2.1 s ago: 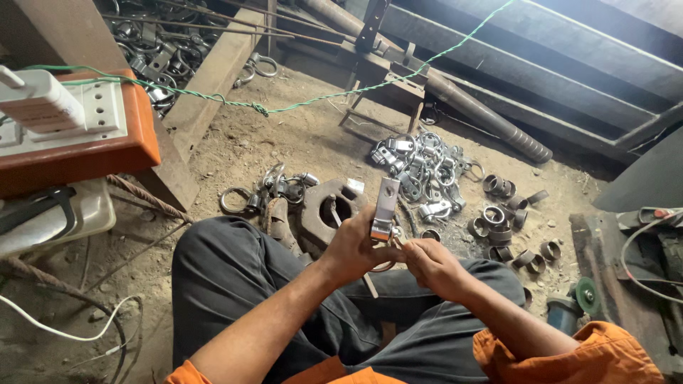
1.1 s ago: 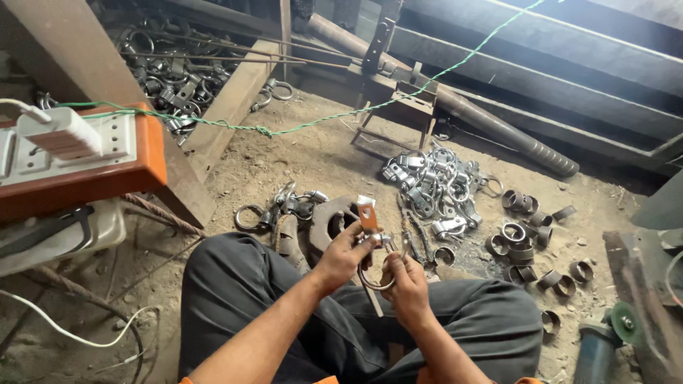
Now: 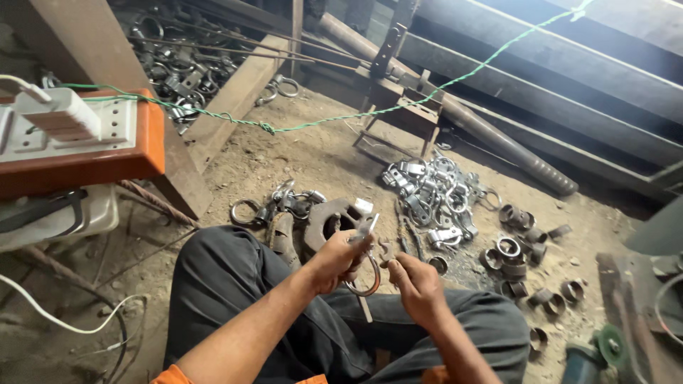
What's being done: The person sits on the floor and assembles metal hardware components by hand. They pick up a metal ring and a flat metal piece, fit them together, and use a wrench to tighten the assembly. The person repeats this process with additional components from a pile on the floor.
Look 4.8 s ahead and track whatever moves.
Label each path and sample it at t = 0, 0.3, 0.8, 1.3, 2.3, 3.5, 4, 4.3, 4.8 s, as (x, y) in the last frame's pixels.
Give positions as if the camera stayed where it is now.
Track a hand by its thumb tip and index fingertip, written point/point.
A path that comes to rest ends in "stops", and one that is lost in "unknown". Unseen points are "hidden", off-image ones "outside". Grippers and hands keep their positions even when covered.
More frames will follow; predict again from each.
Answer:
steel ring and bracket assembly: (363, 251) (367, 252) (365, 243) (371, 247) (378, 254) (377, 263) (379, 267) (380, 258) (372, 250)
open-end wrench: (388, 258) (394, 249) (385, 255) (393, 265) (402, 292) (396, 260) (405, 277) (399, 278) (402, 268)
left hand: (370, 232)/(365, 248) (381, 273)/(383, 253) (384, 278)/(384, 242) (389, 279)/(381, 246) (391, 279)/(376, 238) (379, 294)/(391, 266) (387, 301)/(396, 265) (397, 292)/(397, 250) (383, 255)/(384, 246)
right hand: (392, 263)/(388, 268) (392, 257)/(408, 263) (388, 253)/(396, 264) (395, 261)/(401, 283) (400, 271)/(404, 297) (398, 267)/(416, 264) (405, 275)/(417, 287) (404, 273)/(409, 293) (394, 270)/(384, 279)

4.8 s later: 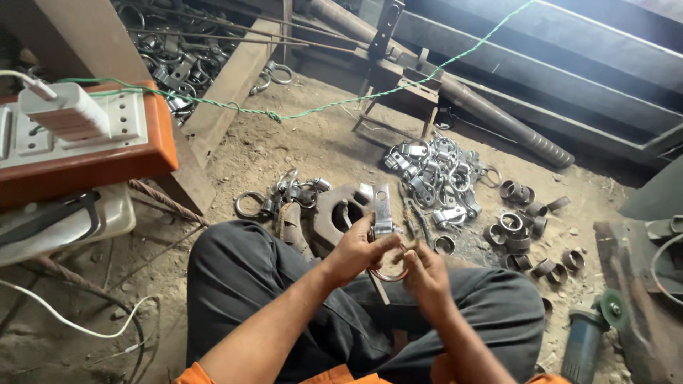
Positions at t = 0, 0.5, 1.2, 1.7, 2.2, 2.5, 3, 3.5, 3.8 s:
steel ring and bracket assembly: (384, 235) (391, 249) (398, 248) (398, 245) (378, 241) (397, 252) (389, 241) (400, 242) (388, 241)
open-end wrench: (414, 251) (418, 253) (420, 250) (426, 252) (406, 247) (427, 247) (422, 248) (434, 247) (424, 250)
left hand: (397, 239)/(395, 230) (391, 245)/(395, 216) (390, 244)/(400, 233) (389, 260)/(398, 216) (373, 218)/(378, 236) (383, 227)/(394, 220) (396, 252)/(397, 246) (387, 253)/(387, 212) (389, 239)/(384, 214)

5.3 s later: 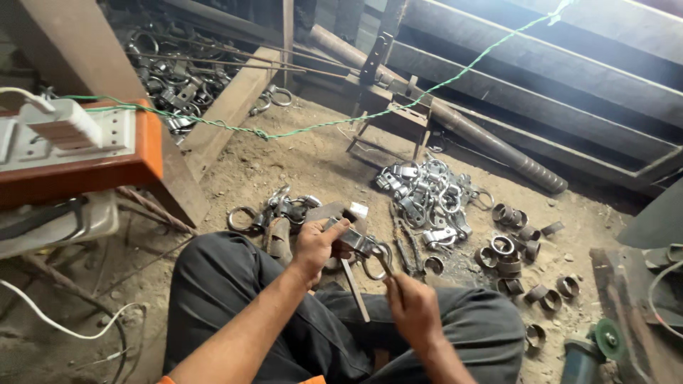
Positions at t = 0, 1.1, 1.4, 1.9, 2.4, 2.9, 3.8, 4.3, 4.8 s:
steel ring and bracket assembly: (364, 247) (379, 252) (375, 263) (365, 243) (357, 243) (381, 264) (381, 257) (370, 245) (378, 262)
open-end wrench: (391, 272) (414, 258) (414, 257) (650, 299) (502, 259) (441, 240) (453, 244) (413, 253) (418, 253)
left hand: (343, 224)/(347, 232) (367, 255)/(363, 256) (361, 269)/(351, 279) (349, 251)/(348, 257) (347, 250)/(342, 253) (370, 267)/(364, 274) (369, 264)/(364, 277) (361, 256)/(352, 271) (367, 260)/(375, 282)
right hand: (400, 280)/(396, 284) (398, 270)/(394, 271) (406, 269)/(401, 271) (564, 287)/(549, 268) (478, 263)/(473, 262) (435, 257)/(422, 255) (439, 254)/(425, 259) (423, 261)/(415, 273) (411, 258)/(399, 252)

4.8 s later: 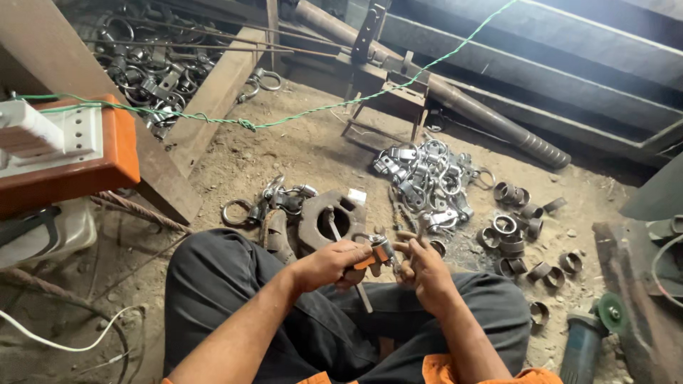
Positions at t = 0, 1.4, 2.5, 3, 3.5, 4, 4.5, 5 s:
steel ring and bracket assembly: (379, 252) (371, 259) (400, 264) (394, 256) (391, 234) (381, 254) (369, 259) (377, 247)
open-end wrench: (420, 239) (399, 284) (450, 243) (425, 244) (440, 244) (399, 265) (401, 252) (366, 276)
left hand: (368, 251)/(377, 273) (341, 225)/(384, 231) (371, 266)/(388, 241) (383, 269)/(392, 268) (378, 250)/(382, 257) (378, 258)/(384, 264) (359, 250)/(364, 267) (355, 234)/(372, 250)
right hand: (413, 245)/(401, 239) (370, 290)/(372, 282) (434, 242)/(425, 245) (424, 240)/(410, 244) (441, 238)/(422, 226) (403, 248)/(385, 254) (381, 261)/(379, 253) (364, 278)/(366, 261)

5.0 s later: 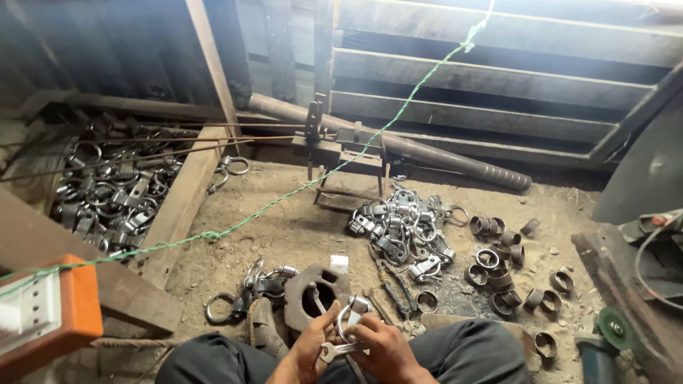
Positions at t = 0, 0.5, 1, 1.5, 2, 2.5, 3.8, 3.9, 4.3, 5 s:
steel ring and bracket assembly: (354, 315) (416, 241) hidden hidden hidden hidden hidden hidden hidden hidden
open-end wrench: (349, 349) (453, 260) (393, 265) (392, 265) (387, 267) (375, 303) outside outside outside (327, 382)
steel ring and bracket assembly: (282, 274) (282, 274) (282, 274) (293, 270) (289, 247) (332, 301) (328, 336) (327, 335) (329, 339) (318, 327)
left hand: (332, 303)/(353, 316) (320, 295)/(328, 296) (280, 263)/(278, 262) (282, 273)/(290, 258) (296, 255)/(287, 244) (312, 279)/(331, 297) (309, 310)/(323, 334) (307, 310)/(323, 333) (307, 312)/(324, 336) (291, 308)/(317, 330)
right hand: (348, 351)/(346, 332) (423, 258)/(419, 255) (390, 277)/(388, 285) (388, 277)/(385, 284) (384, 276)/(381, 282) (385, 306)/(373, 309) (342, 380)/outside (341, 382)/outside outside (328, 372)/outside

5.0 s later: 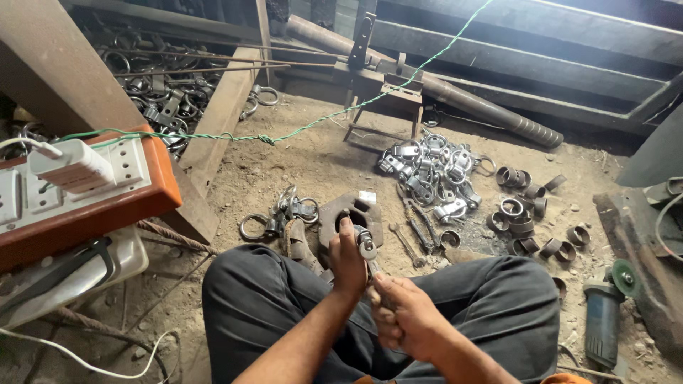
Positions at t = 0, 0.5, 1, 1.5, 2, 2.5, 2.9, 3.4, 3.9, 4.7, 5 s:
open-end wrench: (380, 283) (382, 286) (376, 262) (371, 265) (402, 258) (402, 249) (368, 264) (366, 254) (401, 255) (373, 261) (375, 260)
steel ring and bracket assembly: (364, 243) (365, 239) (362, 236) (353, 244) (374, 251) (359, 235) (359, 231) (358, 227) (373, 239) (363, 233) (363, 234)
left hand: (344, 222)/(363, 245) (342, 221)/(363, 245) (340, 217)/(362, 231) (333, 222)/(347, 229) (368, 228)/(374, 250) (345, 212)/(356, 227) (340, 217)/(354, 228) (337, 213)/(356, 238) (357, 215)/(368, 230) (341, 217)/(363, 237) (343, 213)/(363, 233)
right hand: (381, 274)/(379, 299) (381, 269)/(373, 295) (377, 260)/(379, 283) (369, 265)/(375, 289) (400, 265)/(423, 281) (396, 266)/(401, 278) (369, 261)/(363, 286) (370, 254)/(367, 279) (397, 257)/(418, 275) (375, 259)/(372, 285) (376, 259)/(381, 286)

